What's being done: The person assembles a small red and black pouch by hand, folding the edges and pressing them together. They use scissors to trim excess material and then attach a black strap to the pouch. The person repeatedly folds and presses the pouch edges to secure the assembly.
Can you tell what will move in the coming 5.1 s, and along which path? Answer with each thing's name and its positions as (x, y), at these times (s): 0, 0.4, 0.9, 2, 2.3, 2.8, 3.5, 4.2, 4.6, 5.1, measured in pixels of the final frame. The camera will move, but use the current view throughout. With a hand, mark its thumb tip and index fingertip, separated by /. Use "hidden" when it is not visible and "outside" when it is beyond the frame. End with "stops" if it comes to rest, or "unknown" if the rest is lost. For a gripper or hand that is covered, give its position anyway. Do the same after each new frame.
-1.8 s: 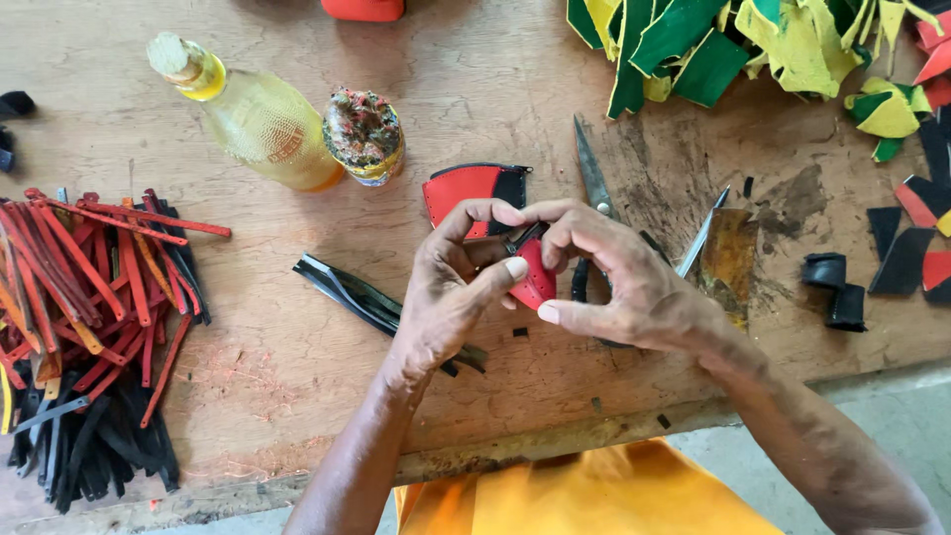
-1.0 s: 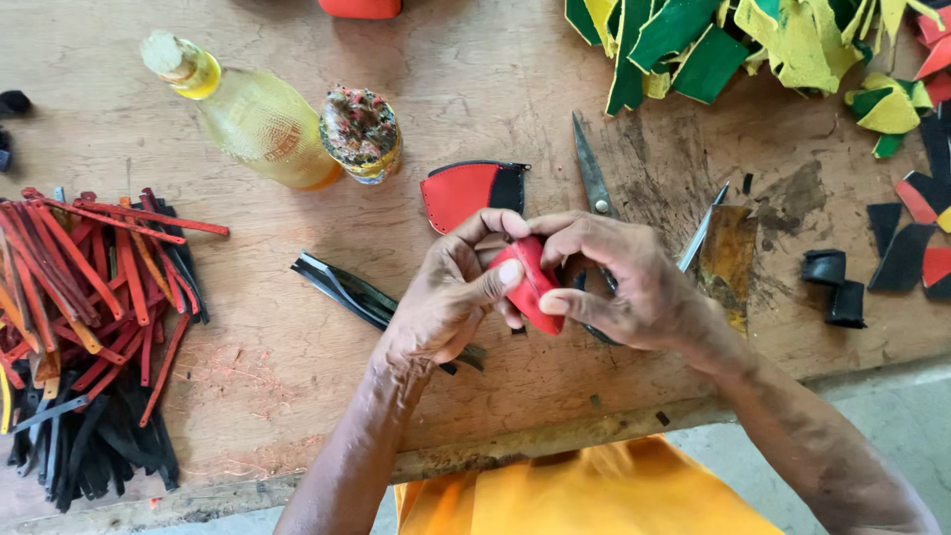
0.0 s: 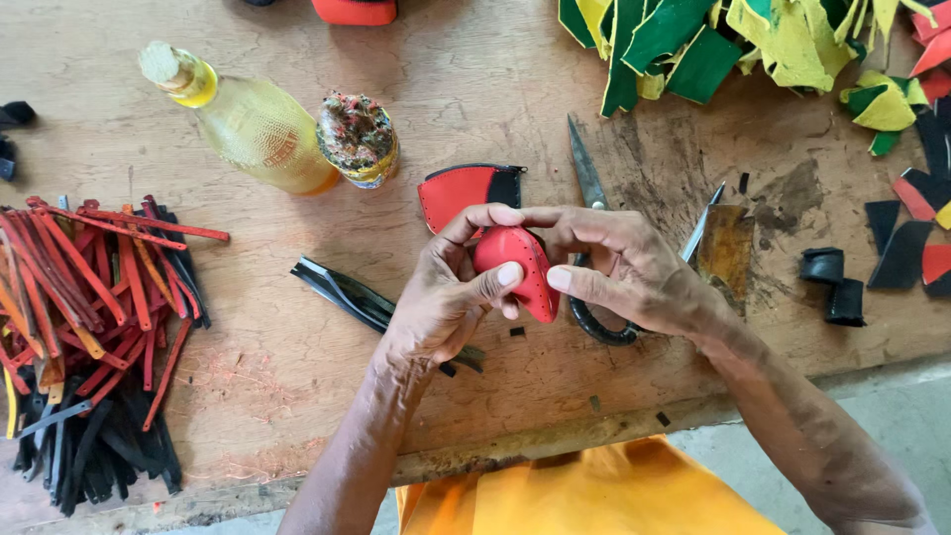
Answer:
red and black pouch with punched edges: (517, 269) (513, 268) (499, 250) (503, 236) (493, 235) (393, 251) (210, 281) (217, 295) (390, 268) (483, 283)
thin black strip: hidden hidden hidden hidden hidden hidden (310, 304) (444, 326) (516, 338) (525, 319)
left hand: (517, 270)/(513, 220) (531, 280)/(521, 232) (514, 297)/(498, 193) (493, 240)/(498, 174) (437, 224)/(466, 197) (325, 233)/(359, 213) (273, 300)/(260, 279) (302, 287)/(283, 266) (407, 285)/(367, 239) (470, 296)/(479, 251)
right hand: (551, 283)/(548, 272) (554, 284)/(575, 290) (547, 290)/(545, 285) (546, 261)/(549, 262) (564, 251)/(541, 221) (494, 296)/(482, 273) (328, 322)/(339, 292) (483, 347)/(491, 365) (509, 341)/(503, 329) (529, 326)/(527, 310)

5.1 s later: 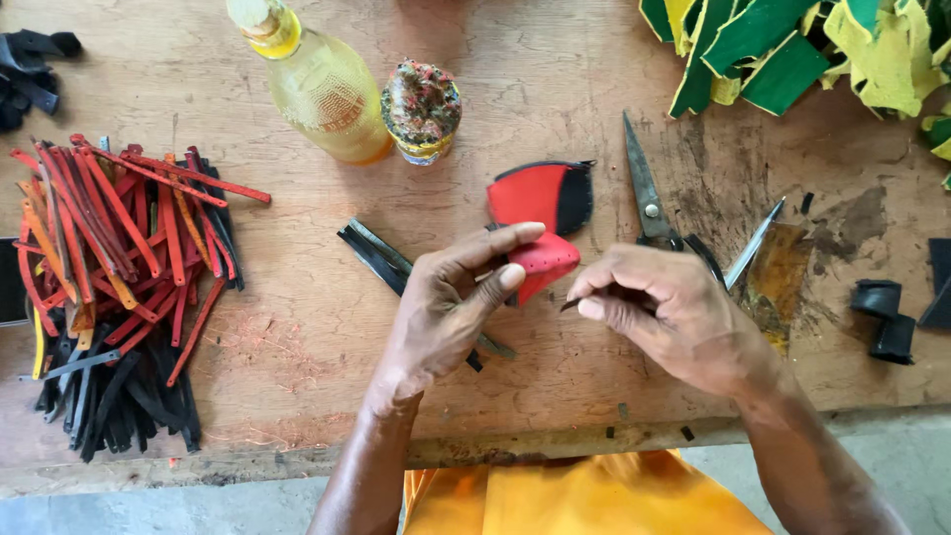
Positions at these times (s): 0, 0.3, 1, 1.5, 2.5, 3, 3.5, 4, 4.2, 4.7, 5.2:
red and black pouch with punched edges: (538, 262) (539, 271) (521, 316) (533, 380) (541, 271) (586, 347) (531, 263) stops
flat red and black zipper pouch: (541, 198) (541, 198) (518, 238) (542, 283) (483, 213) (511, 231) (507, 156) stops
thin black strip: (575, 303) (573, 296) (532, 202) (536, 217) (557, 287) (511, 217) (555, 279) (549, 274) (548, 274) (543, 275) (567, 269)
left hand: (524, 274)/(535, 229) (530, 309)/(530, 240) (487, 366)/(517, 337) (501, 427)/(530, 415) (534, 309)/(530, 260) (555, 383)/(571, 346) (513, 297)/(507, 258) (516, 269)/(520, 233) (520, 268)/(524, 229) (521, 272)/(528, 232) (523, 276)/(530, 236)
right hand: (578, 310)/(578, 295) (586, 294)/(587, 287) (555, 196)/(548, 193) (550, 218)/(555, 215) (577, 297)/(582, 288) (524, 218)/(515, 213) (573, 280)/(577, 274) (559, 281)/(576, 272) (558, 280)/(575, 263) (555, 277)/(577, 263) (553, 282)/(577, 272)

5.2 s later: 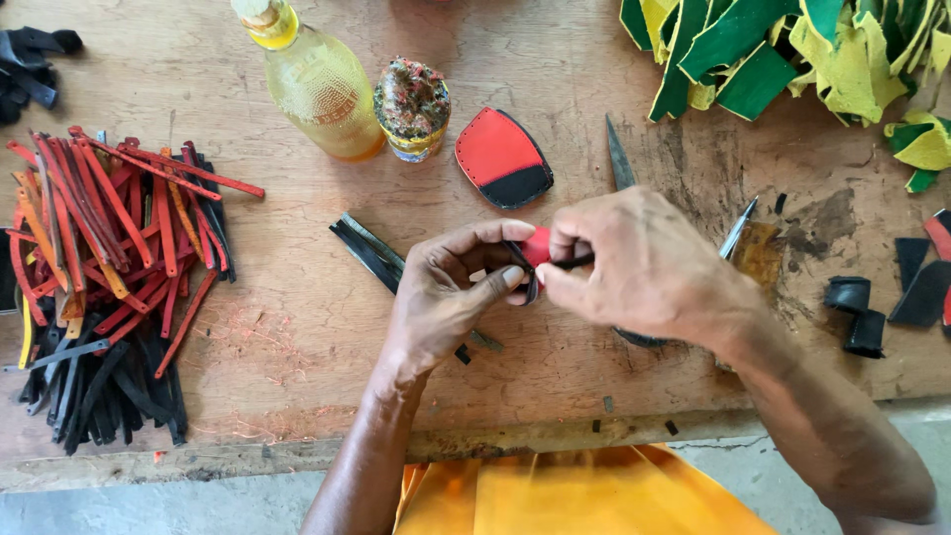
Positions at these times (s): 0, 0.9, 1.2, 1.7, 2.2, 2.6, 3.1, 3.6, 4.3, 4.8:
red and black pouch with punched edges: (529, 256) (522, 252) (519, 252) (512, 264) (511, 262) (511, 262) (499, 265) (519, 276) (514, 299) (513, 305)
thin black strip: (565, 265) (549, 269) (546, 270) (541, 270) (537, 270) (533, 273) (536, 275) (545, 293) (545, 306) (549, 308)
left hand: (522, 270)/(529, 232) (519, 301)/(521, 248) (523, 285)/(507, 249) (510, 281)/(502, 260) (505, 286)/(495, 264) (505, 289)/(494, 268) (526, 292)/(485, 263) (518, 315)/(482, 266) (524, 334)/(477, 289) (519, 343)/(475, 294)
right hand: (550, 277)/(574, 268) (548, 300)/(556, 262) (558, 283)/(559, 267) (578, 264)/(569, 251) (573, 261)/(566, 249) (562, 253)/(554, 245) (548, 278)/(541, 269) (574, 279)/(576, 261) (575, 287)/(577, 277) (579, 286)/(581, 275)

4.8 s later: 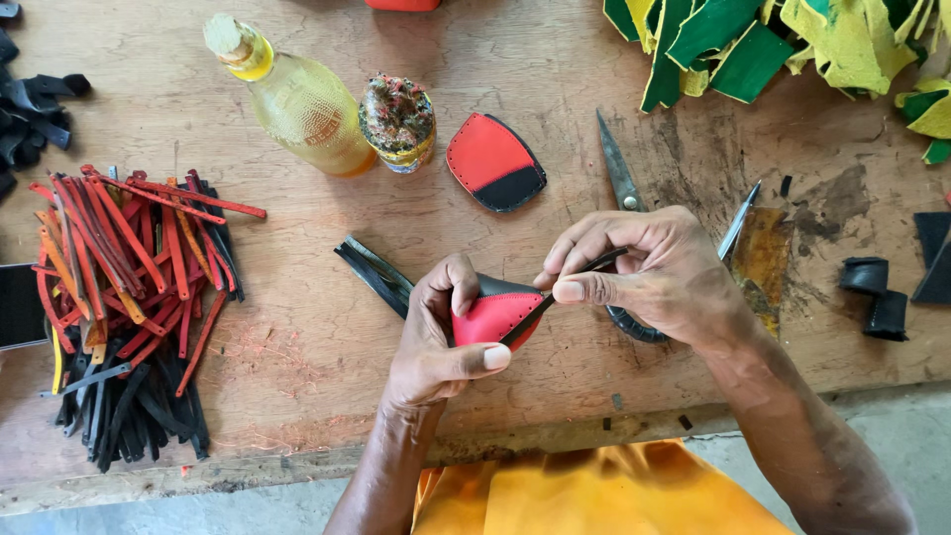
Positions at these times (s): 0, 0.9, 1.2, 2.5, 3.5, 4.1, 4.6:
red and black pouch with punched edges: (498, 315) (499, 317) (496, 337) (529, 290) (543, 305) (543, 310) (547, 317)
thin black strip: (533, 315) (539, 339) (532, 351) (548, 298) (561, 312) (562, 316) (563, 333)
left hand: (503, 353)/(461, 306) (523, 366)/(506, 263) (504, 395)/(480, 317) (545, 330)/(520, 286) (543, 350)/(522, 285) (543, 355)/(517, 293) (542, 368)/(522, 268)
right hand: (562, 292)/(563, 281) (561, 319)/(561, 302) (552, 333)/(550, 315) (547, 311)/(551, 288) (550, 289)/(560, 279) (548, 289)/(554, 284) (545, 307)/(542, 285)

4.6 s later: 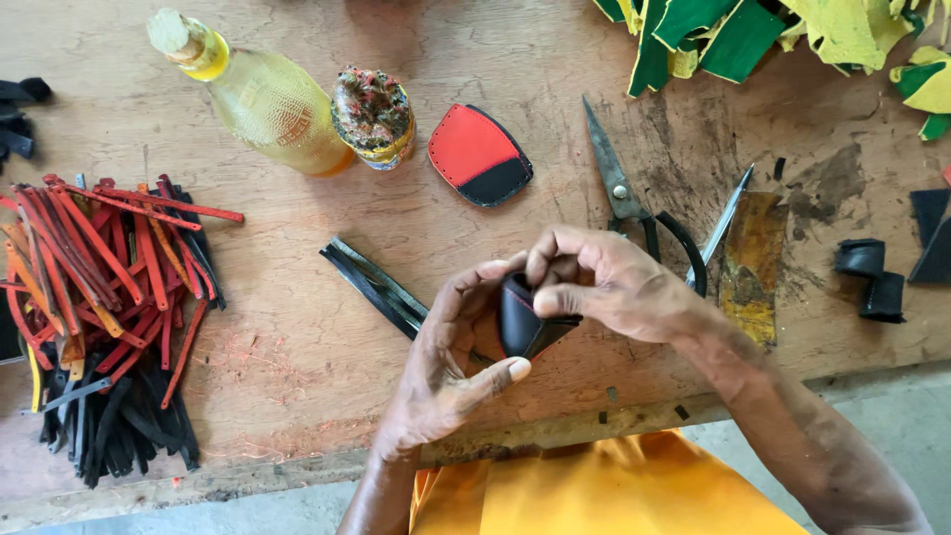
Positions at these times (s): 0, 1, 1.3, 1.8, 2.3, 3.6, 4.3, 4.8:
red and black pouch with punched edges: (533, 315) (560, 245) (554, 279) (556, 277) (538, 298) (556, 282) (479, 214) (495, 265)
left hand: (529, 369)/(506, 266) (520, 276)/(520, 196) (535, 293)/(523, 247) (500, 279)/(507, 248) (483, 260)/(510, 231) (450, 198)/(461, 199) (429, 195)/(435, 194) (492, 288)/(469, 260)
right hand: (531, 305)/(527, 282) (536, 321)/(550, 264) (539, 344)/(535, 292) (529, 361)/(531, 292) (500, 365)/(515, 289) (529, 350)/(542, 287) (483, 254)/(475, 240) (484, 311)/(497, 285)

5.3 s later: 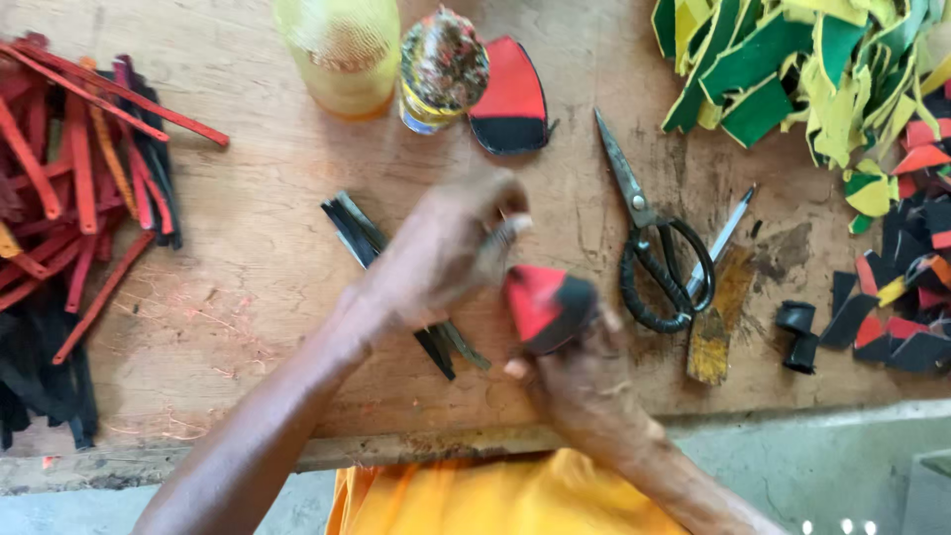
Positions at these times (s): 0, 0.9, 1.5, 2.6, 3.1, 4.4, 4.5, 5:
red and black pouch with punched edges: (550, 308) (512, 212) (567, 241) (549, 218) (561, 237) (546, 250) (558, 240) (569, 192)
black-handled scissors: (640, 210) (640, 210) (640, 210) (640, 210) (640, 210) (637, 189) (636, 191) (630, 270)
left hand: (524, 232)/(512, 218) (482, 178)/(467, 140) (543, 250)/(545, 177) (552, 242)/(550, 188) (561, 264)/(556, 184) (532, 290)/(566, 211) (536, 277)/(560, 201) (548, 206)/(543, 158)
right hand: (517, 353)/(531, 310) (484, 229)/(488, 202) (601, 207)/(619, 178) (540, 245)/(535, 254) (560, 197)/(586, 171) (631, 255)/(659, 218) (640, 264)/(677, 217) (628, 347)/(632, 326)

